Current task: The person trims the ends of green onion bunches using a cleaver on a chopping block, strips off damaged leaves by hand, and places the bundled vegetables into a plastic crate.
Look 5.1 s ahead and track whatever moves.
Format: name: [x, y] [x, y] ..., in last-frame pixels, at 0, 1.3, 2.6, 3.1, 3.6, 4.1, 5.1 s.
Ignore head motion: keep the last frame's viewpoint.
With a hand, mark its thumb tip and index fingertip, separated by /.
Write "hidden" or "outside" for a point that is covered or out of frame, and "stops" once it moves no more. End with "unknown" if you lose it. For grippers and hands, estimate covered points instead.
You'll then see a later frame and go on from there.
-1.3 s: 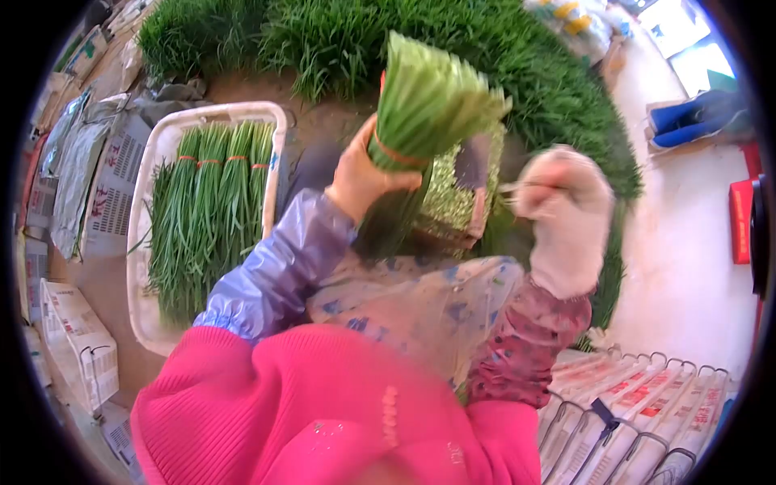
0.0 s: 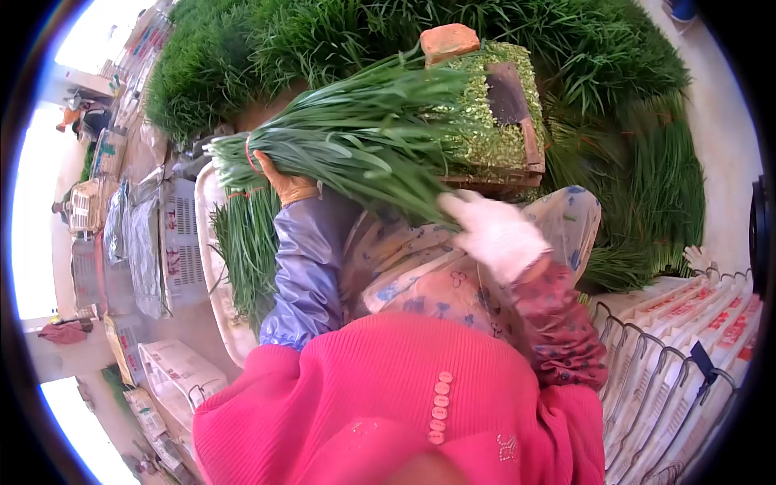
green onion bunch tied with a red band: [339, 136] [347, 170] [314, 130] [389, 104] [295, 62] [131, 224] [212, 152]
left hand: [251, 152]/[266, 131] [260, 176]/[282, 141] [308, 134]/[320, 86] [379, 134]/[324, 86] [300, 61]/[285, 40] [128, 242]/[135, 181] [244, 156]/[187, 167]
right hand: [461, 231]/[450, 202] [506, 159]/[509, 132] [404, 148]/[387, 60] [411, 177]/[428, 118] [349, 156]/[363, 77] [298, 151]/[283, 122] [207, 171]/[223, 127]

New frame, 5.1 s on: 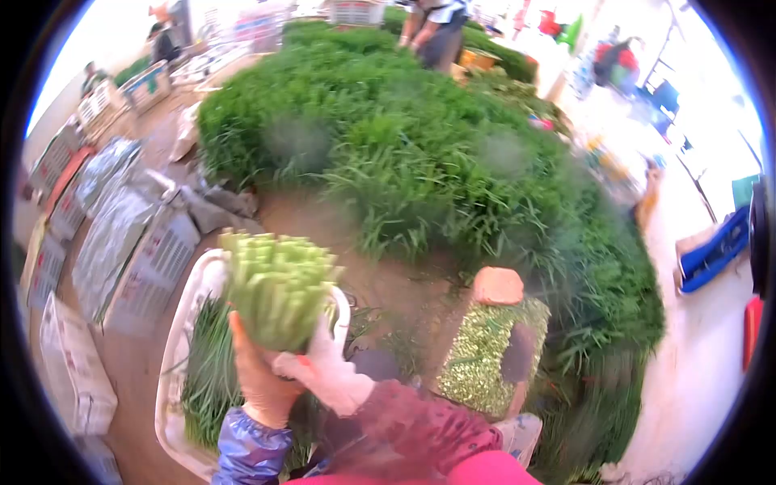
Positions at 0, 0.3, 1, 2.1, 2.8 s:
green onion bunch tied with a red band: [279, 327] [174, 335] [193, 333] [219, 327] [238, 341]
left hand: [318, 362]/[237, 313] [190, 353]/[128, 307] [176, 347]/[148, 306] [215, 317]/[191, 274] [228, 319]/[201, 290]
right hand: [271, 355]/[299, 299] [221, 371]/[212, 296] [246, 324]/[244, 317] [231, 321]/[227, 302] [243, 324]/[231, 305]

